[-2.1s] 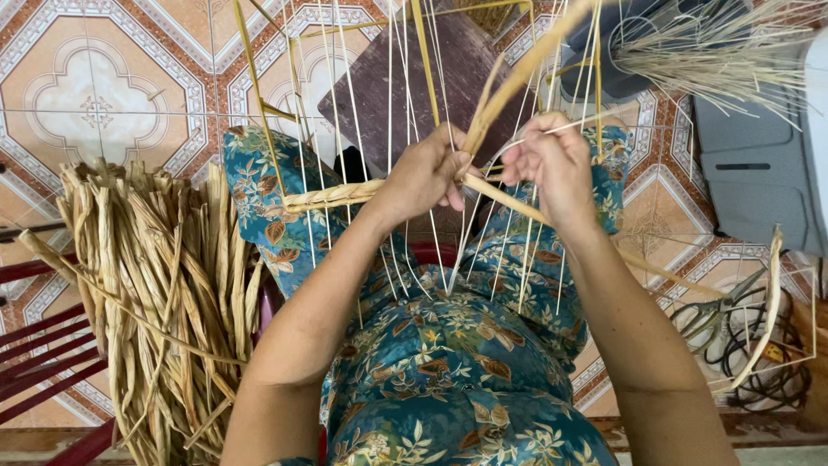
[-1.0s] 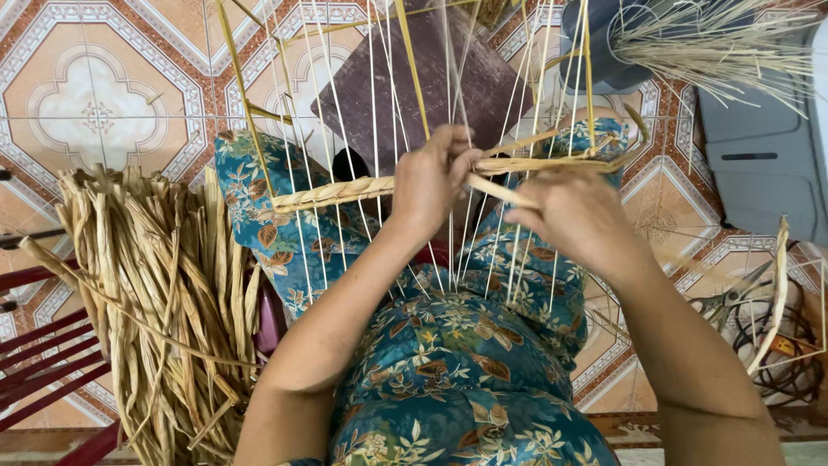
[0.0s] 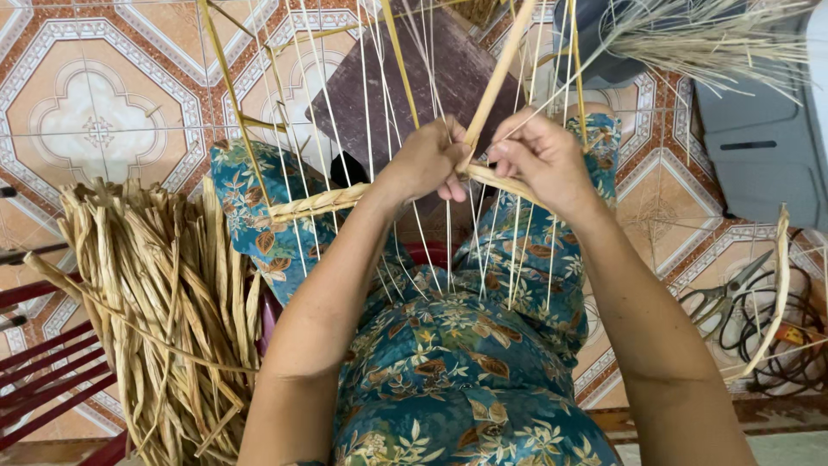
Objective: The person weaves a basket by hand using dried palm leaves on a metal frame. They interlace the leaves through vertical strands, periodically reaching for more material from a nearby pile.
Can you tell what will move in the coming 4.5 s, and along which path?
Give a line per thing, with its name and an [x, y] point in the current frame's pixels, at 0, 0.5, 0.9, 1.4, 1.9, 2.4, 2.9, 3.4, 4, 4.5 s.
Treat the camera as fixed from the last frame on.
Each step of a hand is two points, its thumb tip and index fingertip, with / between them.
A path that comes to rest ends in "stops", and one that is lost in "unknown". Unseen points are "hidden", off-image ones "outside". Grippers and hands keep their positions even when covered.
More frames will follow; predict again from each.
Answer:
yellow metal basket frame with vertical strands: [414, 114] [414, 114] [406, 110] [408, 113] [403, 116] [404, 116] [400, 115] [404, 113] [402, 116] [396, 107]
dried palm leaf strand: [517, 189] [543, 207] [539, 206] [528, 191] [597, 125] [594, 116] [653, 152] [521, 160] [526, 165] [531, 170]
dried palm leaf strand: [502, 67] [639, 152] [645, 146] [614, 151] [636, 187] [631, 201] [608, 201] [588, 197] [700, 152] [568, 57]
left hand: [466, 146]/[465, 151] [489, 155]/[494, 158] [454, 128]/[449, 134] [486, 144]/[485, 142] [490, 153]/[482, 162] [484, 153]/[483, 157] [501, 158]/[504, 156] [484, 132]/[483, 123] [508, 175]/[513, 163] [490, 148]/[488, 151]
right hand: [498, 141]/[496, 139] [519, 159]/[531, 154] [540, 160]/[563, 146] [507, 199]/[515, 174] [514, 159]/[507, 157] [568, 104]/[559, 103] [519, 142]/[524, 133] [531, 167]/[559, 175] [553, 174]/[550, 167] [510, 134]/[521, 145]

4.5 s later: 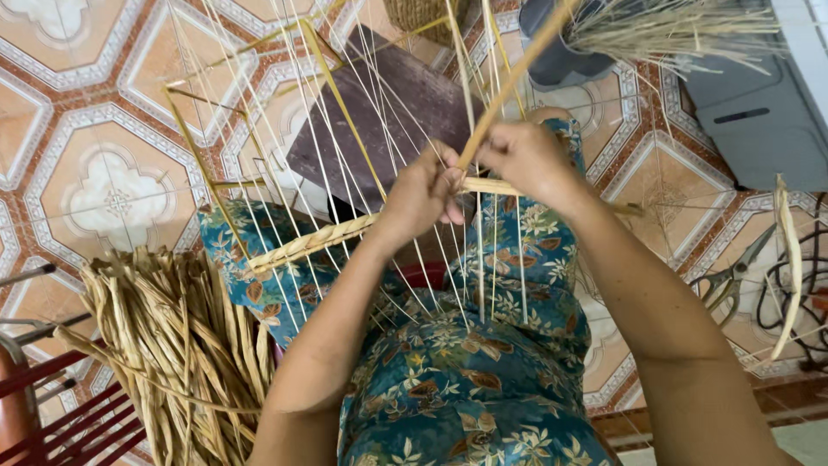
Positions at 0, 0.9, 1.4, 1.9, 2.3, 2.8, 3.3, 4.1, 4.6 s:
dried palm leaf strand: [498, 186] [554, 210] [492, 186] [591, 85] [619, 113] [518, 151] [534, 167] [541, 190] [546, 205]
dried palm leaf strand: [517, 75] [572, 174] [587, 103] [644, 170] [628, 215] [664, 199] [621, 196] [641, 112] [582, 86]
left hand: [457, 172]/[457, 174] [462, 150]/[473, 166] [465, 159]/[464, 156] [486, 167]/[479, 176] [479, 168]/[482, 167] [488, 170]/[486, 175] [479, 145]/[492, 157] [500, 156]/[492, 156] [503, 164]/[499, 149]
right hand: [479, 153]/[492, 162] [537, 161]/[547, 164] [491, 196]/[492, 182] [498, 155]/[503, 151] [499, 135]/[497, 132] [517, 143]/[514, 117] [547, 171]/[565, 176] [517, 156]/[519, 149] [511, 160]/[518, 160]

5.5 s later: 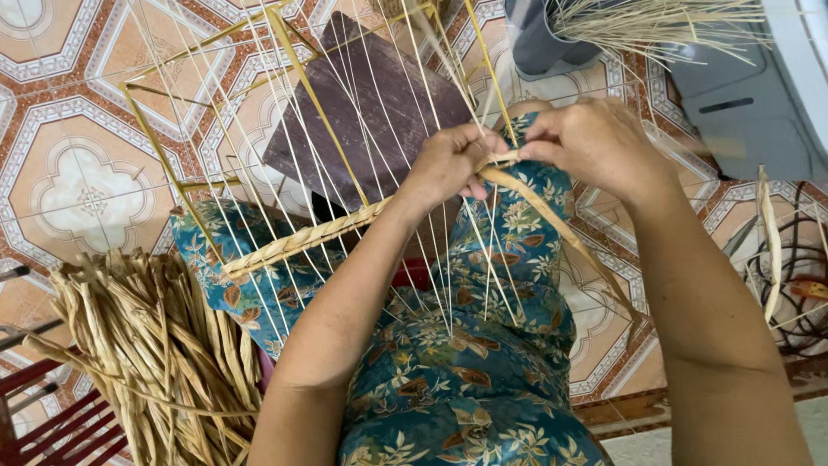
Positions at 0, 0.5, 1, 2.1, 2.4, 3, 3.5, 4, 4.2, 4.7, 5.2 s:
dried palm leaf strand: [563, 230] [558, 230] [677, 84] [527, 94] [559, 69] [600, 118] [456, 112] [373, 66] [375, 68] [377, 61] [398, 74]
dried palm leaf strand: [517, 155] [615, 113] [545, 159] [539, 177] [548, 181] [573, 174] [565, 165] [505, 145] [502, 149] hidden hidden
left hand: [490, 141]/[502, 151] [494, 149]/[481, 127] [512, 159]/[510, 150] [493, 133]/[499, 139] [459, 115]/[466, 111] [522, 152]/[521, 135] [522, 131]/[499, 137] [501, 119]/[494, 141] [503, 121]/[486, 153] [474, 131]/[480, 132] [478, 118]/[465, 107]
right hand: [524, 155]/[532, 147] [540, 176]/[545, 174] [544, 128]/[547, 123] [535, 114]/[535, 109] [572, 109]/[557, 75] [642, 68]/[631, 81] [525, 115]/[519, 96] [523, 144]/[514, 138] [509, 145]/[507, 148] [511, 139]/[500, 112] [517, 153]/[514, 114]

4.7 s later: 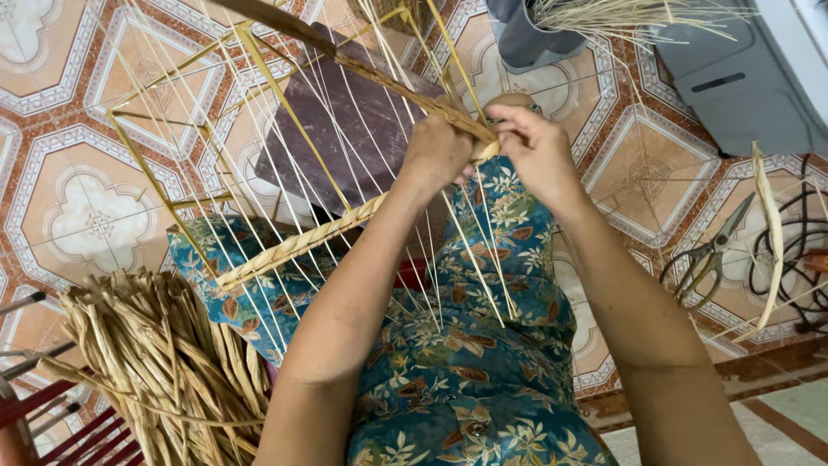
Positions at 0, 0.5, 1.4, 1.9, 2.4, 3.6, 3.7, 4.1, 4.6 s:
yellow metal basket frame with vertical strands: [313, 150] [320, 148] [317, 154] [316, 153] [320, 148] [326, 150] stops
dried palm leaf strand: [362, 70] [382, 82] [448, 86] [331, 265] [296, 232] [311, 264] hidden hidden hidden
dried palm leaf strand: hidden hidden [459, 208] [463, 193] hidden hidden hidden hidden [444, 115]
left hand: [463, 133]/[469, 133] [465, 120]/[451, 110] [475, 129]/[476, 126] [452, 156]/[439, 150] [450, 171]/[452, 162] [405, 178]/[399, 180] [418, 177]/[408, 161] [414, 176]/[415, 164] [437, 147]/[450, 140]
right hand: [500, 137]/[488, 111] [506, 152]/[500, 113] [484, 125]/[481, 125] [474, 139]/[469, 135] [465, 141]/[458, 131] [455, 140]/[456, 137] [457, 139]/[456, 135] [446, 159]/[442, 154] [456, 140]/[452, 141]

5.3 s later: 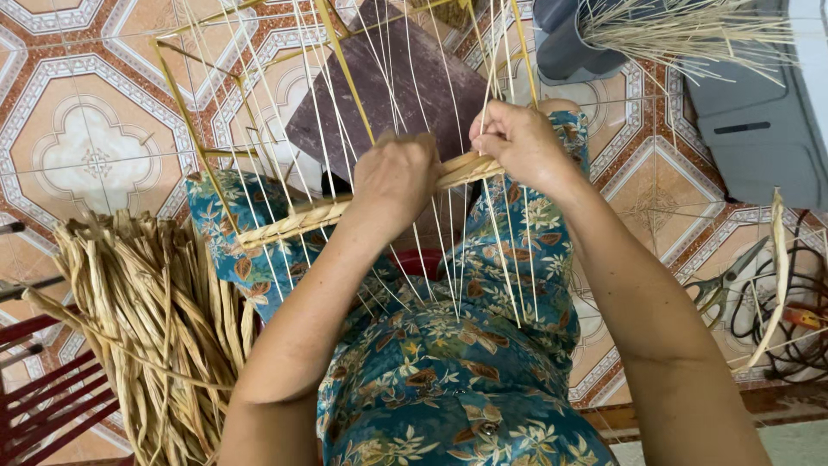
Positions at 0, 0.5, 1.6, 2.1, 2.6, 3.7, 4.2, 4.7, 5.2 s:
yellow metal basket frame with vertical strands: [365, 123] [363, 125] [377, 129] [381, 127] [396, 109] [411, 87] [411, 87] [360, 132] [360, 132]
dried palm leaf strand: hidden hidden hidden [418, 207] [438, 203] hidden hidden [382, 220] [382, 220]
dried palm leaf strand: hidden hidden hidden [454, 155] [471, 155] [485, 137] [486, 135] [434, 168] [434, 168]
long dried palm leaf strip: hidden hidden hidden hidden hidden [167, 304] [181, 311] [306, 249] [343, 304]
thin dried palm leaf strip: hidden hidden hidden hidden hidden hidden [164, 405] [242, 334] [260, 290]
left hand: [432, 162]/[421, 162] [435, 150]/[428, 140] [428, 177]/[414, 177] [219, 256]/[218, 247] [112, 340]/[108, 338] [175, 319]/[163, 325] [185, 327]/[177, 333] [264, 336]/[268, 328] [239, 337]/[250, 318]
right hand: [471, 143]/[471, 137] [457, 154]/[453, 150] [460, 150]/[462, 144] [555, 130]/[554, 104] [528, 159]/[525, 134] [549, 142]/[546, 123] [548, 136]/[549, 120] [385, 265]/[367, 224] [407, 210]/[395, 185]

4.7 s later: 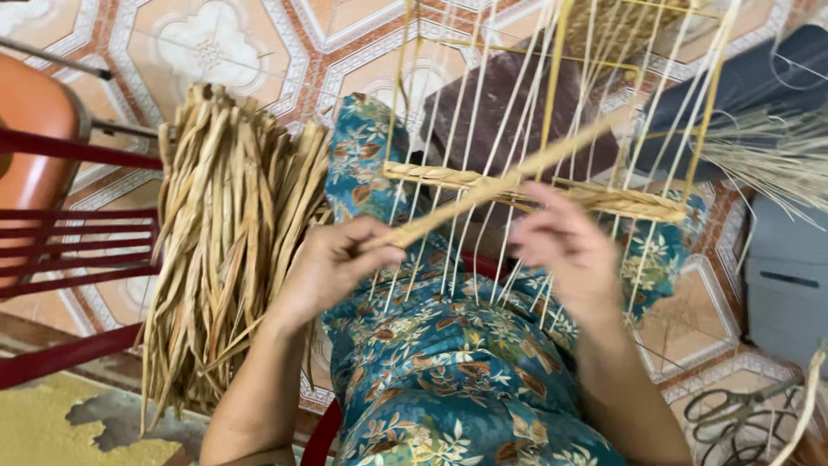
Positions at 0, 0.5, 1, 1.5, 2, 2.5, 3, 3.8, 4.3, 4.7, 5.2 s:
long dried palm leaf strip: [479, 194] [480, 259] [480, 257] [456, 239] [458, 151] [457, 188] [440, 199] [442, 197] [573, 164] [620, 104] [542, 188]
thin dried palm leaf strip: [375, 243] [399, 213] [426, 241] [434, 240] [460, 141] [457, 175] [443, 178] [442, 177] [395, 172] [419, 179] [410, 186]
left hand: [397, 254]/[399, 249] [363, 245]/[373, 234] [393, 260]/[398, 248] [556, 215]/[570, 171] [570, 144]/[581, 134] [612, 168]/[606, 164] [605, 183]/[597, 182] [577, 220]/[595, 182] [609, 138]/[586, 122] [601, 149]/[593, 158] [536, 156]/[529, 164]
right hand: [533, 242]/[537, 199] [594, 202]/[593, 176] [582, 206]/[578, 185] [561, 206]/[579, 171] [666, 223]/[659, 193] [630, 169]/[631, 150] [632, 189]/[634, 187] [602, 166]/[604, 169] [580, 177]/[577, 181] [602, 168]/[600, 167] [584, 173]/[584, 172]

